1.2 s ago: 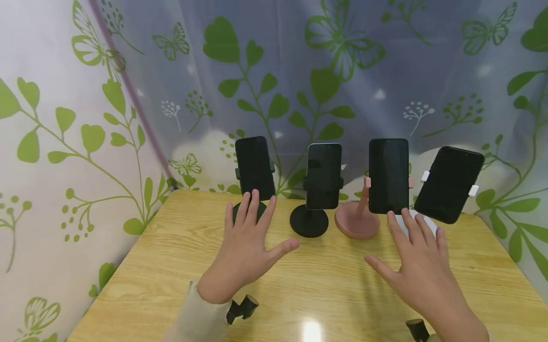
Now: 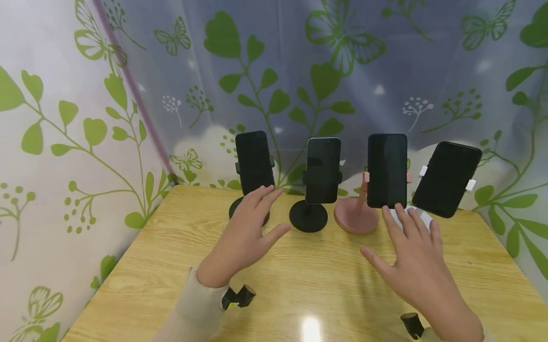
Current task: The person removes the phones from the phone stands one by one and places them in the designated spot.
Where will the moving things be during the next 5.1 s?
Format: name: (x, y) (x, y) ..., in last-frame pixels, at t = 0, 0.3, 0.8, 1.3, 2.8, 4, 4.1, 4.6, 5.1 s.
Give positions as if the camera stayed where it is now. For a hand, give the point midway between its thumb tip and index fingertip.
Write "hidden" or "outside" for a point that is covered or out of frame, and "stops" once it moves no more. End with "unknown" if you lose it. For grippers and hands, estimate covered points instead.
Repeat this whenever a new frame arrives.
dark green phone stand: (236, 206) (236, 206) (236, 206) (251, 204) (246, 222) (262, 295) (264, 297) (281, 302) (307, 281)
black smartphone: (254, 162) (254, 162) (254, 162) (255, 163) (244, 176) (261, 239) (268, 243) (298, 251) (322, 230)
left hand: (285, 206) (275, 193) (233, 167) (246, 167) (232, 186) (249, 239) (256, 243) (285, 245) (310, 227)
right hand: (368, 225) (368, 223) (369, 223) (373, 223) (380, 219) (383, 220) (384, 219) (387, 220) (382, 223)

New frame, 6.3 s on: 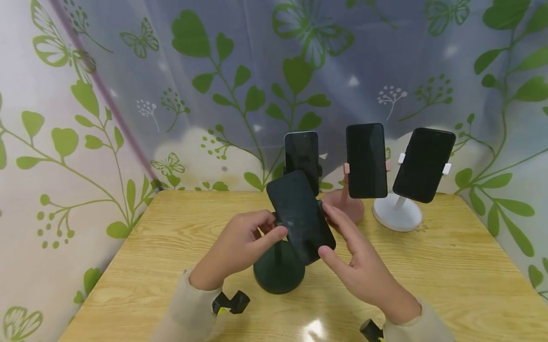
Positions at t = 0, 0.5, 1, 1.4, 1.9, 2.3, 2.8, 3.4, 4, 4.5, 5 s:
dark green phone stand: (279, 258) (288, 262) (289, 267) (289, 268) (292, 276) (293, 275) (291, 272) (295, 276) stops
black smartphone: (301, 217) (314, 226) (325, 241) (324, 237) (320, 230) (321, 230) (328, 241) (331, 247) stops
left hand: (283, 231) (291, 233) (301, 230) (300, 228) (298, 223) (298, 216) (303, 228) (303, 245) (302, 248) stops
right hand: (319, 223) (331, 220) (347, 231) (348, 229) (341, 228) (341, 231) (352, 235) (354, 232) (352, 233) (354, 234) (341, 205)

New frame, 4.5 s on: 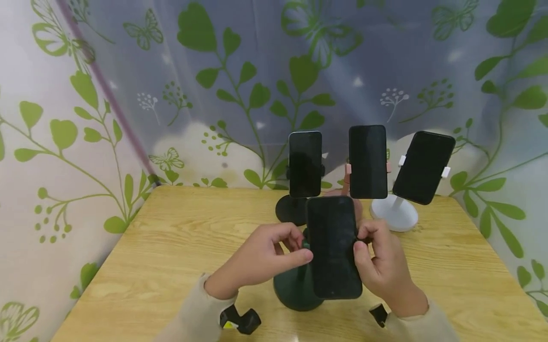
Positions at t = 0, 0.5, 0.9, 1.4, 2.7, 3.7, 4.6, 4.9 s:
black smartphone: (334, 247) (334, 246) (330, 260) (331, 266) (333, 263) stops
right hand: (356, 233) (345, 205) (306, 198) (305, 213) (314, 209) stops

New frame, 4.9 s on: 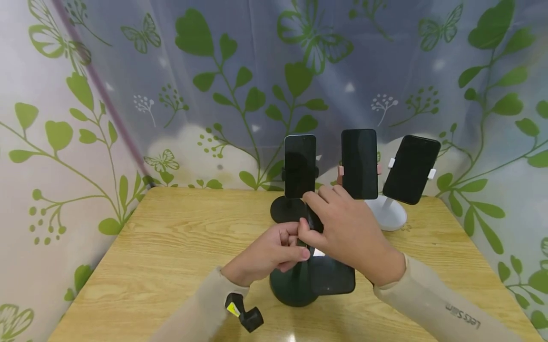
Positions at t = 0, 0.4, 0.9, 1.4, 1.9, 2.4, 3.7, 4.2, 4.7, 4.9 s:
black smartphone: (330, 260) (329, 258) (330, 259) (331, 262) (330, 263) (330, 265) (367, 301) (386, 300) (396, 296) (394, 294)
right hand: (306, 210) (305, 209) (310, 212) (304, 211) (304, 209) (304, 211) (364, 270) (384, 257) (372, 251) (368, 253)

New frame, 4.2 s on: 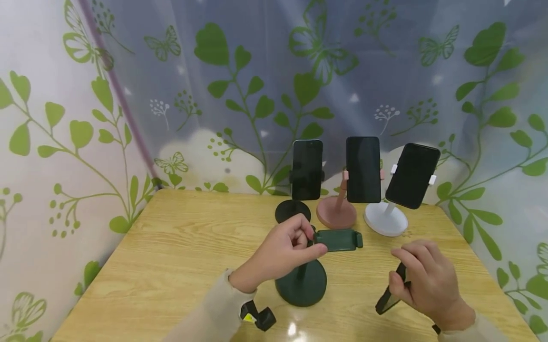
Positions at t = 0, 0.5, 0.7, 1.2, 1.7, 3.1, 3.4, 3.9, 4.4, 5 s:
right hand: (388, 255) (375, 253) (371, 256) (364, 256) (363, 262) (361, 208) (352, 213) (350, 211) (348, 213) (346, 215)

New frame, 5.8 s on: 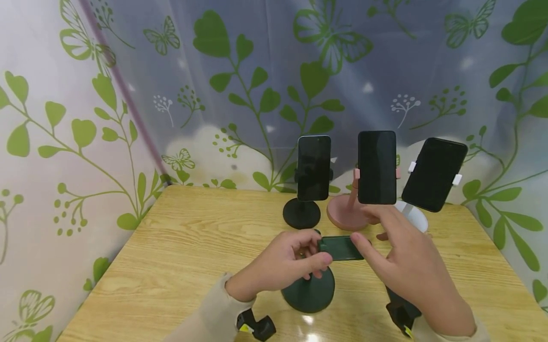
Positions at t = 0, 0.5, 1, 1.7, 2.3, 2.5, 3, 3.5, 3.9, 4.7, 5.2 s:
dark green phone stand: (308, 278) (308, 277) (305, 269) (232, 212) (229, 198) (226, 199) stops
left hand: (326, 251) (324, 250) (307, 232) (230, 178) (220, 165) (223, 167) (216, 165) (281, 210) (293, 217) (297, 223) (296, 218)

